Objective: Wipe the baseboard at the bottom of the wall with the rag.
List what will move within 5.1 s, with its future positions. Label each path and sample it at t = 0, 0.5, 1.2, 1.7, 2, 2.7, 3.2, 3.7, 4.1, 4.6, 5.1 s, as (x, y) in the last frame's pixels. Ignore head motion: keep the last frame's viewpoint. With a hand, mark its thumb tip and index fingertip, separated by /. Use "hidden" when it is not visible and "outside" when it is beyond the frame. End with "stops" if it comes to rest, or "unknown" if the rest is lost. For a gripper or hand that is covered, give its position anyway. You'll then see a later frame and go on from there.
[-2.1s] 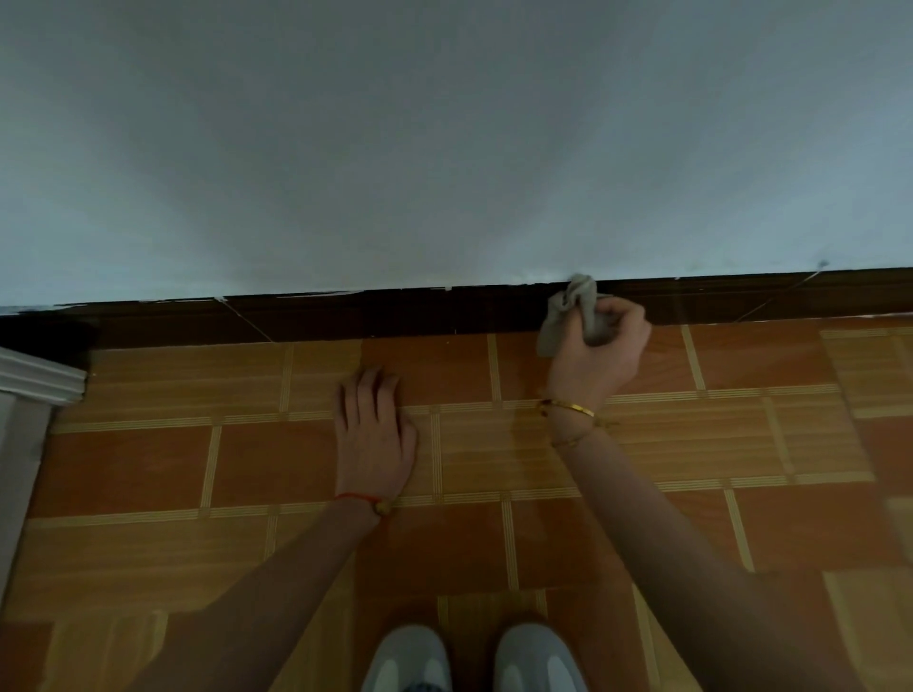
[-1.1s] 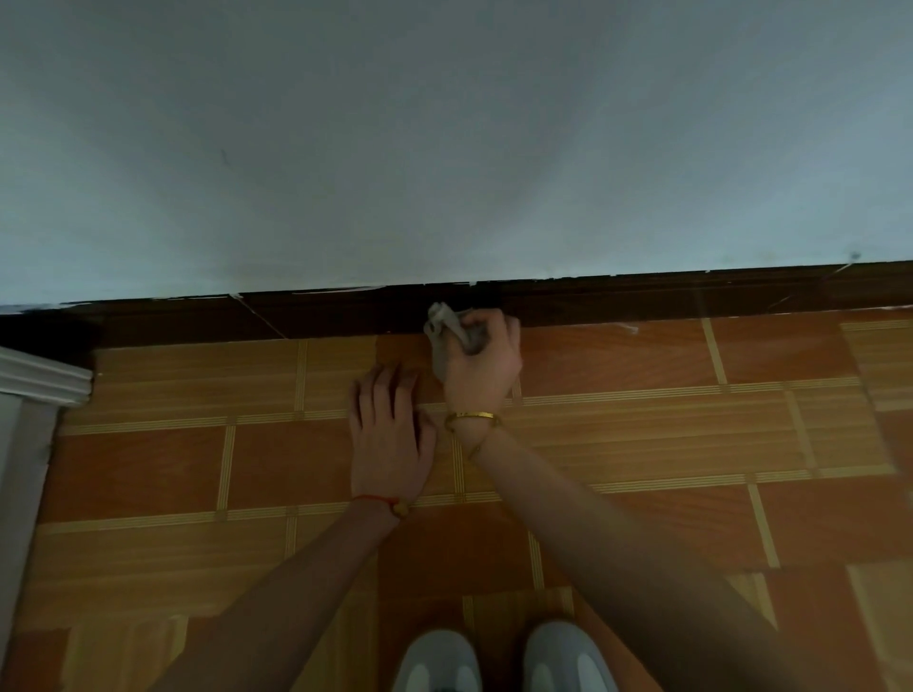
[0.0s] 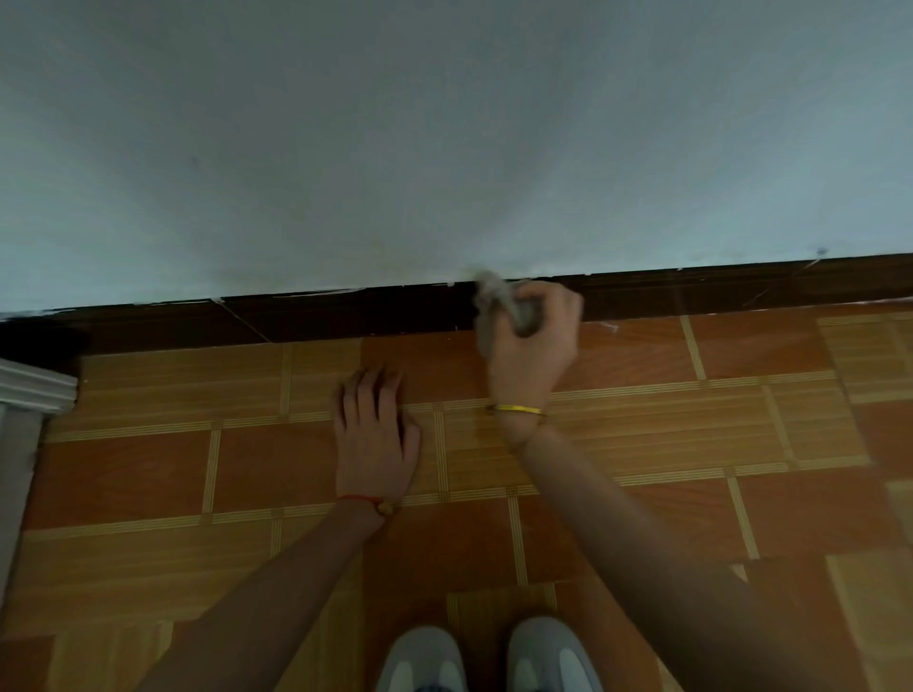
crumpled gray rag: (502, 310) (607, 302) (600, 318) (596, 327) (528, 338) (574, 346) (641, 334) (636, 335) (593, 343) (700, 330) (713, 328)
left hand: (402, 414)/(392, 379) (403, 413)/(394, 379) (404, 413)/(394, 379) (403, 413)/(392, 380) (403, 415)/(393, 381) (503, 400)/(494, 368) (502, 399)/(493, 364) (502, 398)/(495, 362) (504, 399)/(491, 364) (530, 403)/(514, 368) (531, 402)/(517, 366)
right hand: (501, 308)/(515, 298) (619, 299)/(634, 290) (599, 320)/(613, 309) (598, 340)/(608, 318) (537, 351)/(541, 324) (595, 359)/(582, 329) (665, 355)/(658, 319) (663, 353)/(656, 324) (623, 357)/(611, 320) (710, 347)/(715, 316) (706, 335)/(727, 315)

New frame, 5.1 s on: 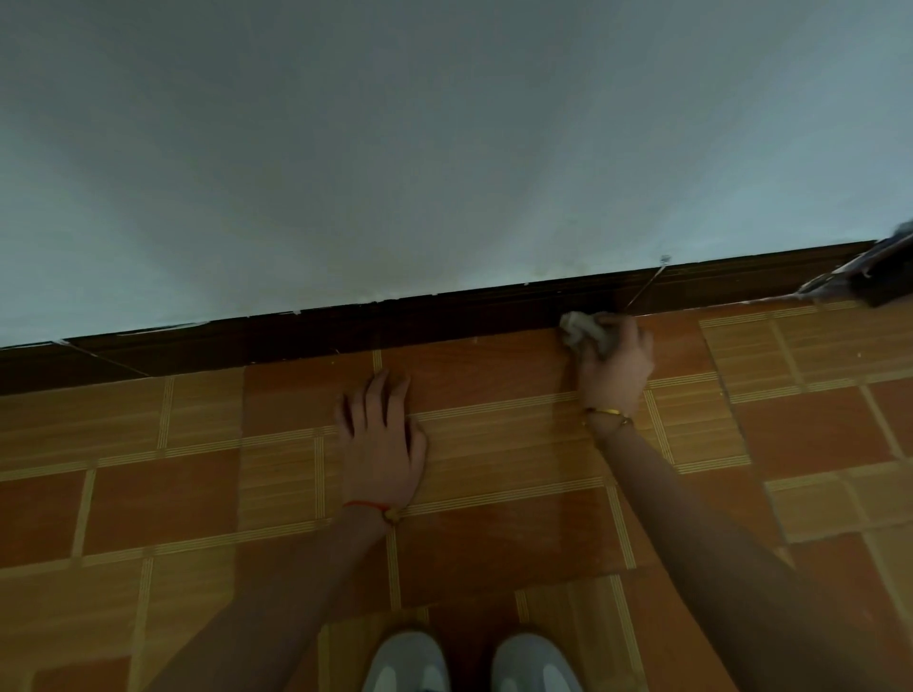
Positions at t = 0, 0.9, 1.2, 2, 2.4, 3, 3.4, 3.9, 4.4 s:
crumpled gray rag: (588, 334) (477, 320) (545, 312) (598, 301) (515, 318) (466, 339) (502, 337) (604, 304) (620, 298)
right hand: (582, 342)/(599, 321) (474, 321)/(491, 306) (543, 310)/(561, 297) (604, 311)/(621, 289) (518, 314)/(532, 300) (466, 348)/(477, 325) (502, 347)/(514, 323) (610, 305)/(629, 291) (627, 300)/(646, 282)

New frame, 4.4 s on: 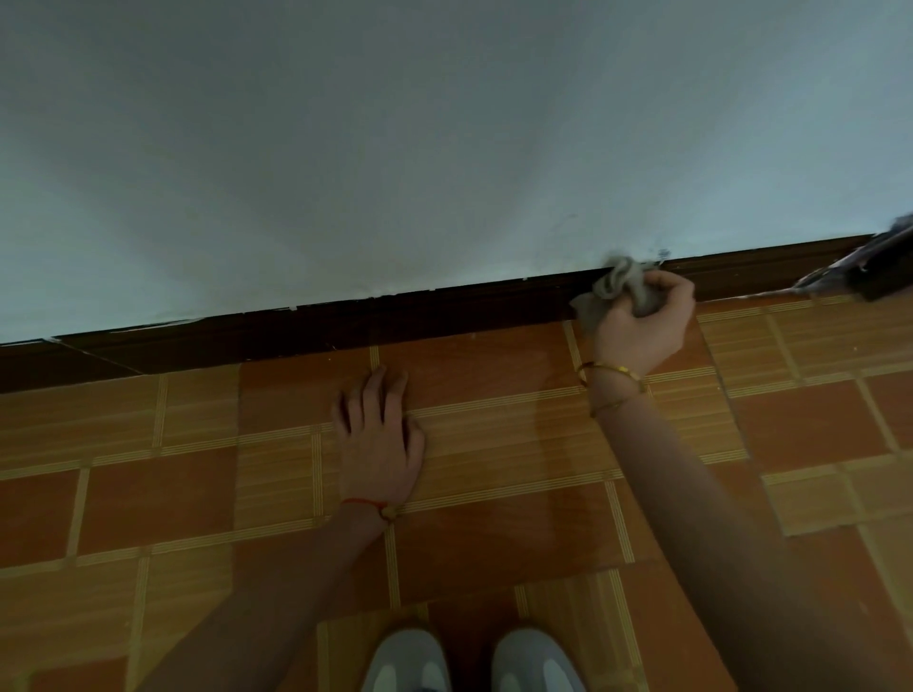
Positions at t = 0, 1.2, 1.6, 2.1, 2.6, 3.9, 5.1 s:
crumpled gray rag: (619, 293) (440, 343) (494, 317) (551, 304) (440, 335) (521, 316) (551, 324)
right hand: (626, 295)/(645, 276) (447, 348)/(455, 332) (492, 314)/(513, 307) (552, 303)/(574, 297) (443, 342)/(455, 325) (521, 311)/(538, 301) (545, 334)/(561, 317)

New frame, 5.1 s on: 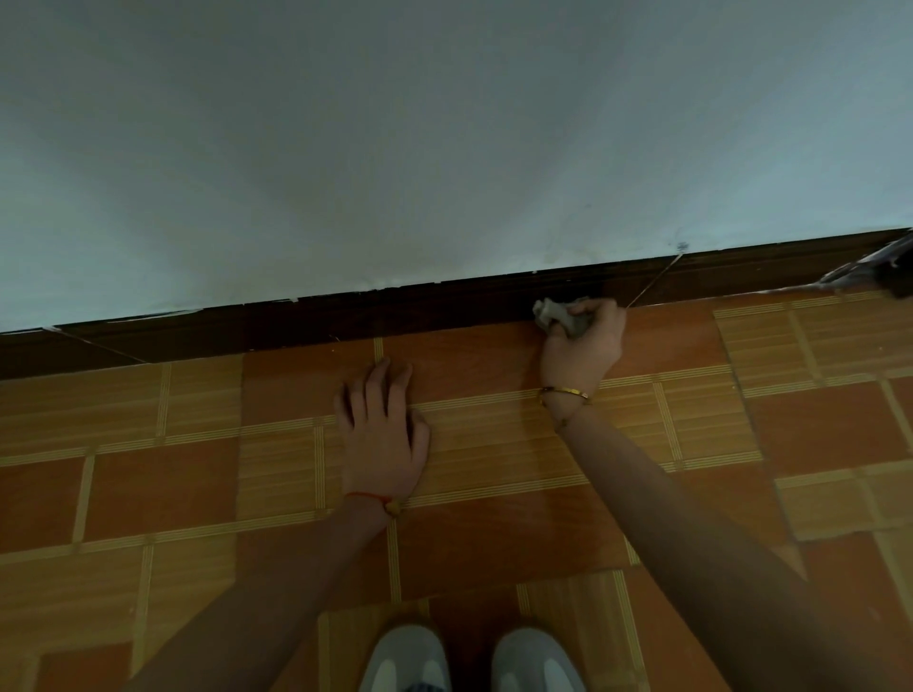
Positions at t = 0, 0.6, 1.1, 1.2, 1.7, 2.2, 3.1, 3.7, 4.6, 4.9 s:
crumpled gray rag: (561, 318) (583, 318) (461, 330) (481, 326) (493, 311) (582, 297) (517, 337) (538, 335) (680, 324) (628, 325)
left hand: (412, 410)/(402, 373) (412, 411)/(402, 372) (412, 411)/(402, 371) (412, 411)/(402, 371) (414, 411)/(402, 371) (412, 410)/(403, 372) (411, 410)/(403, 371) (473, 409)/(477, 371) (503, 399)/(499, 365) (514, 396)/(507, 362)
right hand: (555, 328)/(571, 311) (586, 319)/(603, 304) (461, 338)/(476, 326) (483, 328)/(497, 316) (490, 313)/(508, 297) (590, 292)/(610, 285) (536, 350)/(531, 321) (539, 359)/(548, 323) (679, 330)/(698, 308) (630, 337)/(640, 312)

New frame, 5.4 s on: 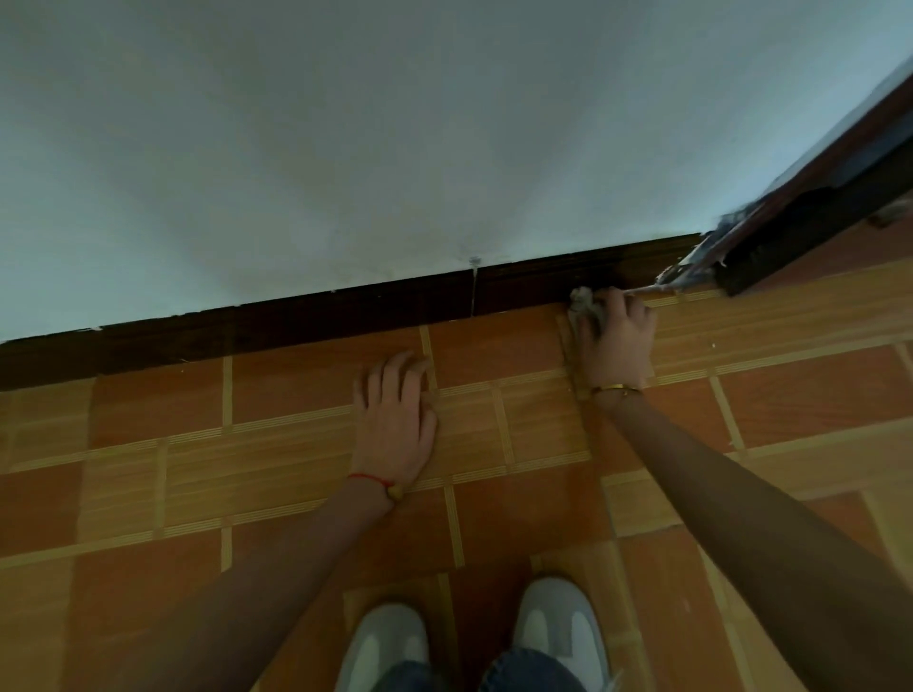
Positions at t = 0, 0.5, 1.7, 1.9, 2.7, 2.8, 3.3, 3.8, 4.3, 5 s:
crumpled gray rag: (586, 312) (588, 312) (567, 288) (611, 279) (517, 293) (490, 298) (644, 269) (663, 278) (564, 294) (606, 284)
left hand: (423, 401)/(421, 366) (457, 379)/(455, 346) stops
right hand: (587, 320)/(610, 297) (586, 319)/(605, 299) (564, 286)/(590, 269) (602, 278)/(630, 262) (512, 294)/(529, 272) (485, 301)/(501, 279) (639, 267)/(666, 250) (663, 291)/(687, 263) (564, 299)/(585, 279) (604, 289)/(620, 264)

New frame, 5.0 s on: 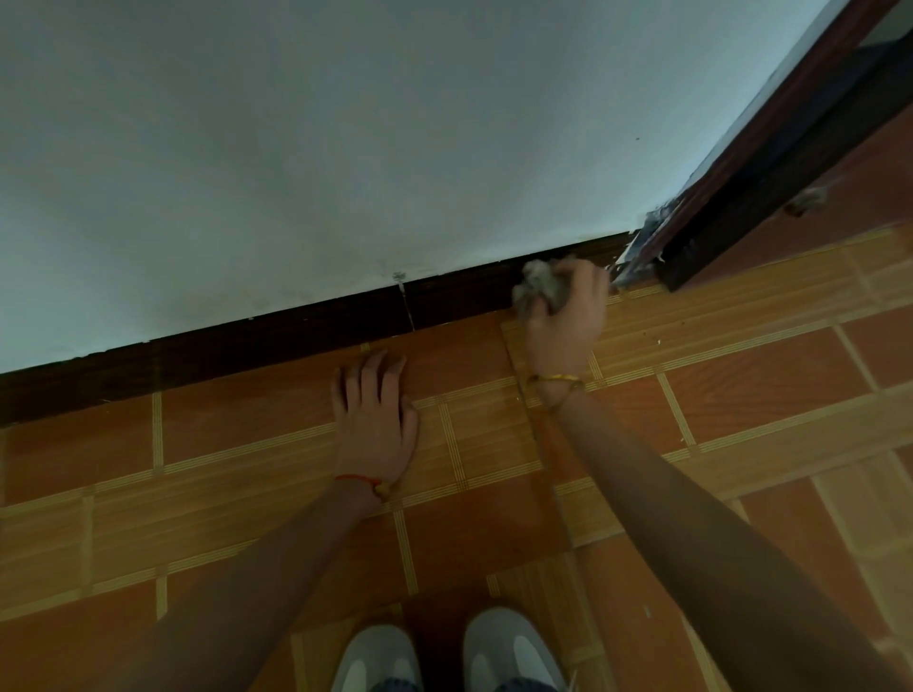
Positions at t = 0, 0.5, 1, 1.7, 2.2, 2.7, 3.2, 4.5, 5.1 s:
crumpled gray rag: (541, 288) (563, 300) (524, 311) (503, 318) (542, 310) (409, 346) (366, 324) (448, 310) (538, 285)
left hand: (402, 396)/(396, 362) (401, 396)/(395, 362) (401, 397)/(395, 362) (402, 397)/(396, 361) (370, 409)/(364, 376) (365, 421)/(357, 384) (369, 420)/(357, 385) (367, 416)/(359, 382) (416, 412)/(413, 374)
right hand: (540, 293)/(553, 267) (562, 315)/(576, 286) (526, 323)/(541, 289) (498, 327)/(515, 305) (544, 321)/(557, 295) (417, 359)/(418, 328) (365, 321)/(379, 302) (450, 313)/(460, 291) (539, 291)/(553, 270)

